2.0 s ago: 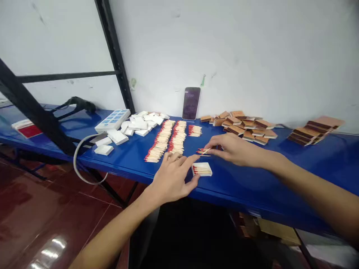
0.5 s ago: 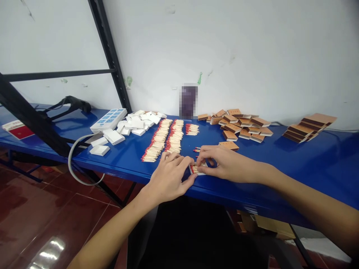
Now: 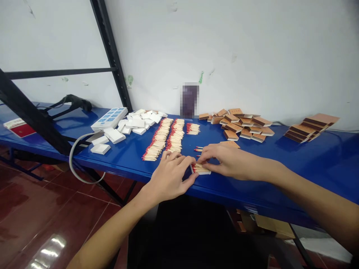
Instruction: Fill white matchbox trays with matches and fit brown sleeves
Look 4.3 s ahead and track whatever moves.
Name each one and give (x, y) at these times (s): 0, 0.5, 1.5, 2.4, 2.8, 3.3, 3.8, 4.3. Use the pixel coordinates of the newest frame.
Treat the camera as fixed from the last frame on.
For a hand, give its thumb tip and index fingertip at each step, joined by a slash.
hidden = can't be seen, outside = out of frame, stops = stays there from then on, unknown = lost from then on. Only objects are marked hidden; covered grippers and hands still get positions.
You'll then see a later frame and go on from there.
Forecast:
small bunch of red-tipped matches: (199, 149) (199, 149) (199, 149) (211, 160) (212, 157) (202, 166) stops
right hand: (202, 165)/(201, 171) (203, 166)/(203, 170) (204, 156)/(200, 147) (216, 163)/(219, 163) (217, 161)/(219, 160) (206, 169)/(206, 170) (209, 165)/(207, 167) (209, 167)/(212, 169)

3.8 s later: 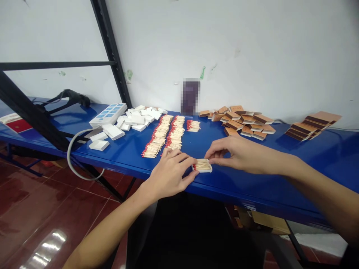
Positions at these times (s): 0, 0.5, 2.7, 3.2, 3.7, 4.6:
brown matchbox sleeve: (229, 141) (229, 141) (332, 117) (318, 117) (328, 114) (328, 114)
right hand: (209, 163)/(206, 164) (209, 164)/(212, 166) (317, 128)/(327, 121) (306, 122)/(306, 119) (243, 134)/(235, 130) (206, 134)/(199, 127)

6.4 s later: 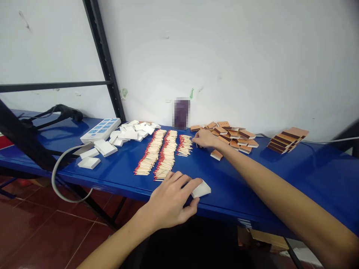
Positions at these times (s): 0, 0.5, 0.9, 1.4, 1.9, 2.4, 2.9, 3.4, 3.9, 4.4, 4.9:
small batch of red-tipped matches: hidden hidden hidden hidden hidden hidden (184, 153) (184, 154) (184, 154) (181, 154) (188, 159)
right hand: (194, 140)/(197, 146) (196, 141)/(198, 144) (190, 139)/(194, 141) (189, 137)/(189, 139) (188, 148)/(186, 147) (189, 149)/(189, 151) (190, 150)/(190, 152) (187, 154)/(187, 157) (187, 155)/(189, 159) (182, 154)/(180, 156) (189, 159)/(187, 161)

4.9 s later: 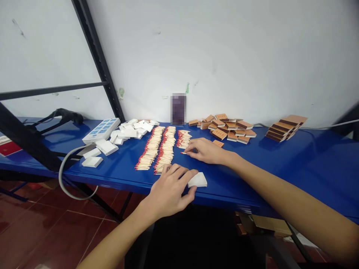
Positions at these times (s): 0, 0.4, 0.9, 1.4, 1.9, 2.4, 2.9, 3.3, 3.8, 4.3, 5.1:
right hand: (187, 153)/(186, 155) (186, 148)/(184, 151) (186, 147)/(185, 151) (189, 148)/(190, 151) (189, 145)/(189, 146) (191, 146)/(190, 147) (189, 149)/(190, 152) (186, 148)/(186, 152) (188, 148)/(190, 152) (192, 146)/(187, 148) (190, 146)/(184, 148)

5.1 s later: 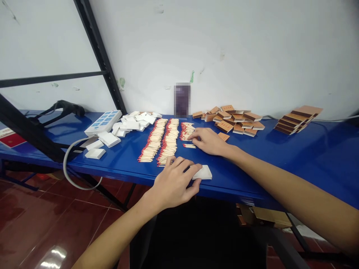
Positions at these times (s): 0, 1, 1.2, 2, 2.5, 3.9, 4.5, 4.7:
right hand: (194, 139)/(187, 141) (197, 133)/(195, 139) (197, 134)/(195, 142) (192, 139)/(188, 142) (193, 137)/(189, 139) (194, 140)/(190, 143) (192, 140)/(187, 141) (192, 140)/(187, 141)

